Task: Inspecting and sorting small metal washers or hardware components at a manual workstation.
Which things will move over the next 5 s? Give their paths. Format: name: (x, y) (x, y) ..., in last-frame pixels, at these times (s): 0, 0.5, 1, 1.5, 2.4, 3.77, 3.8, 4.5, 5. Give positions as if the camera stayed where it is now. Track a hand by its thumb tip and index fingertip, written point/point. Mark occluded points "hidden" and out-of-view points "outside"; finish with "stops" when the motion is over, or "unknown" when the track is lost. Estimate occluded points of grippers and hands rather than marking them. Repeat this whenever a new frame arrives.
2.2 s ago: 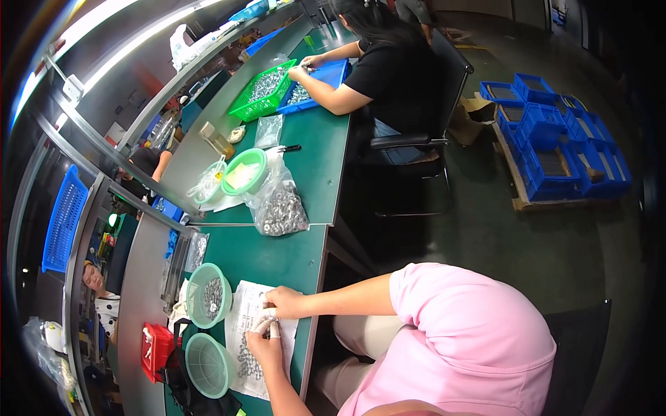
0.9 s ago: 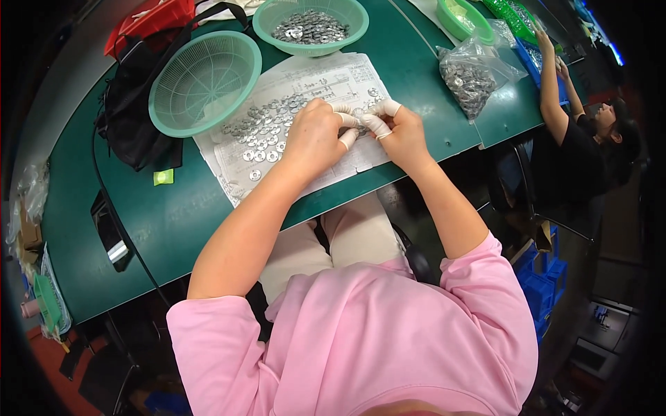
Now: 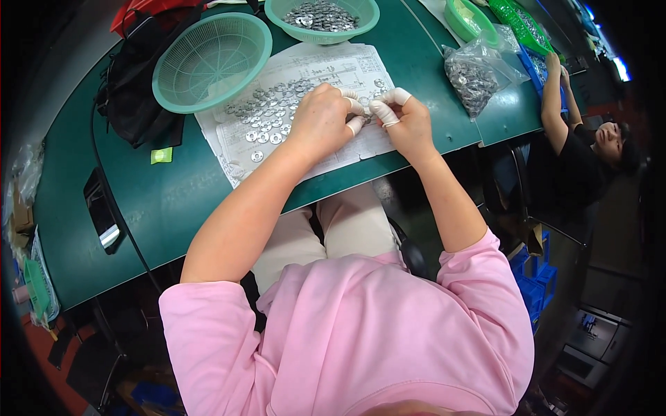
left hand: (358, 120)/(363, 112) (349, 109)/(352, 100) (350, 109)/(352, 100) (355, 114)/(355, 105) (349, 108)/(352, 101) (349, 118)/(351, 110) stops

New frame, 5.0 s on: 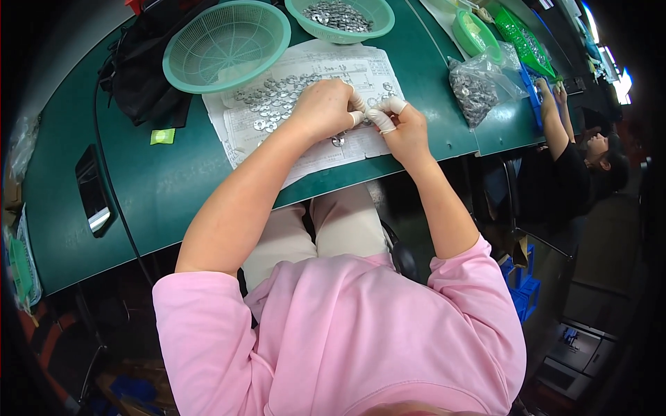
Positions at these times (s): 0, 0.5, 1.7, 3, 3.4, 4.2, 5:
left hand: (358, 119)/(358, 111) (362, 119)/(356, 112) (360, 111)/(353, 106) (356, 107)/(356, 100) (356, 103)/(355, 96) (361, 125)/(364, 112) (358, 120)/(357, 108)
right hand: (370, 112)/(376, 113) (367, 114)/(375, 114) (364, 103)/(370, 108) (360, 112)/(366, 111) (357, 113)/(364, 112) (382, 96)/(383, 101) (366, 111)/(371, 110)

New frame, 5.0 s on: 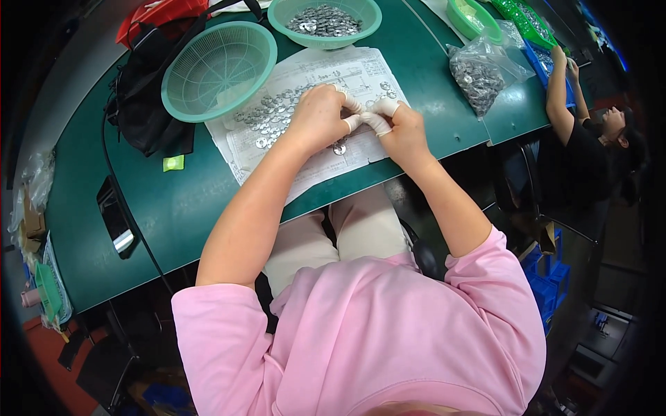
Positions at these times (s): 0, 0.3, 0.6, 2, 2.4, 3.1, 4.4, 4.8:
left hand: (359, 122)/(357, 111) (359, 120)/(357, 110) (359, 120)/(358, 110) (358, 117)/(358, 108) (354, 109)/(356, 102) stops

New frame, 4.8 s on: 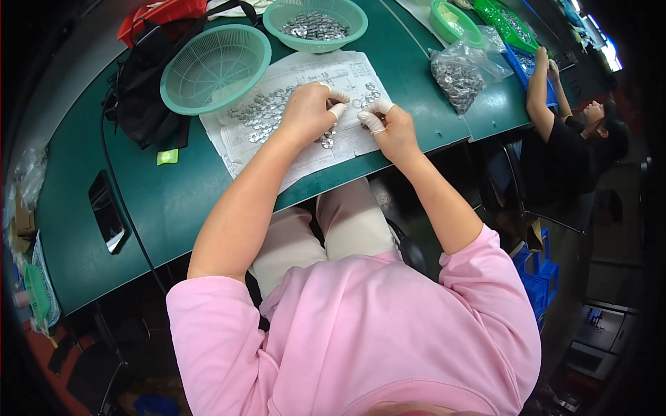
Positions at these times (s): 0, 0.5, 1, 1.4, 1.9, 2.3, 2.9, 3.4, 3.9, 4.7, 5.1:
left hand: (341, 109)/(343, 101) (361, 130)/(359, 122) (357, 129)/(351, 118) (352, 115)/(344, 106) (359, 104)/(343, 86) (358, 104)/(348, 91) (353, 109)/(350, 95) (353, 110)/(351, 102) (342, 50)/(342, 42) (358, 92)/(353, 88) (357, 92)/(352, 85)
right hand: (358, 115)/(365, 114) (394, 99)/(393, 105) (385, 98)/(386, 105) (384, 98)/(385, 103) (384, 98)/(384, 103) (385, 97)/(386, 105) (382, 98)/(383, 104) (383, 98)/(384, 103) (384, 98)/(385, 105) (380, 96)/(379, 97) (373, 94)/(375, 96)

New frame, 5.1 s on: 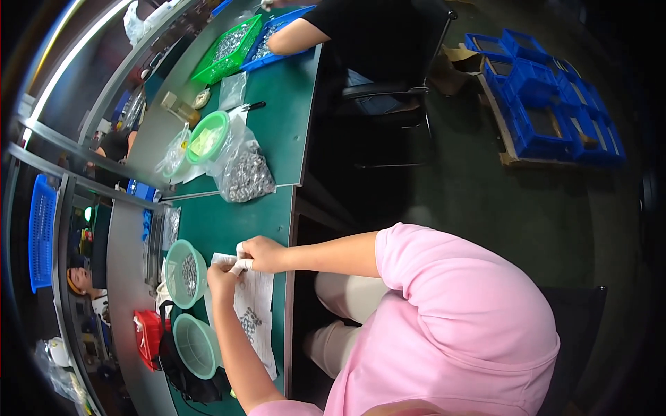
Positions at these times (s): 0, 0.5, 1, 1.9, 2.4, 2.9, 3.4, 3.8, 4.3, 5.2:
pile of silver metal washers: (250, 321) (250, 321) (250, 321) (250, 321) (245, 315) (240, 309) (239, 299) (246, 303) (254, 307) (254, 307)
left hand: (242, 265)/(238, 263) (243, 270)/(239, 266) (245, 272)/(243, 270) (240, 303)/(219, 296) (267, 285)/(235, 278) (266, 303)/(229, 305) (257, 280)/(226, 280) (264, 281)/(238, 276) (252, 290)/(250, 290) (252, 286)/(247, 287)
right hand: (240, 265)/(244, 260) (237, 266)/(242, 262) (236, 267)/(241, 262) (245, 254)/(252, 253) (246, 252)/(252, 252) (247, 251)/(252, 250) (249, 249)/(254, 248) (251, 247)/(255, 247) (245, 273)/(249, 270) (249, 277)/(251, 271)

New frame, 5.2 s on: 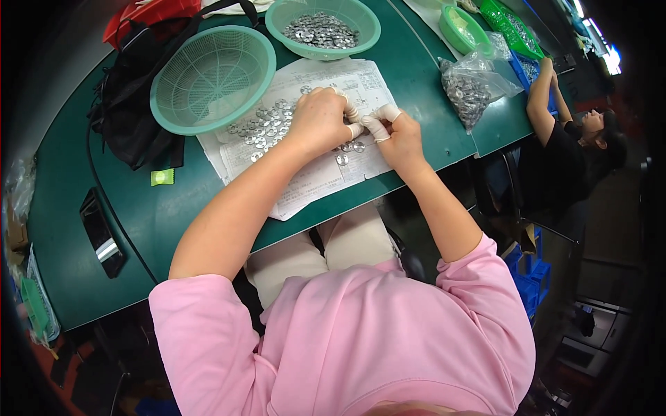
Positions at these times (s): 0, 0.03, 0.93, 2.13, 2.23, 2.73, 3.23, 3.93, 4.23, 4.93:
left hand: (357, 129)/(348, 121) (358, 129)/(349, 121) (357, 131)/(351, 123) (356, 128)/(351, 122) (354, 128)/(349, 122) (358, 130)/(352, 123) (354, 125)/(353, 119) (349, 128)/(352, 120) (351, 124)/(351, 118) (363, 130)/(364, 123)
right hand: (365, 121)/(374, 120) (365, 121)/(373, 120) (366, 120)/(373, 120) (368, 120)/(373, 120) (366, 122)/(372, 122) (361, 125)/(369, 124) (371, 108)/(374, 109) (356, 119)/(364, 118) (359, 119)/(366, 118) (381, 106)/(385, 113)

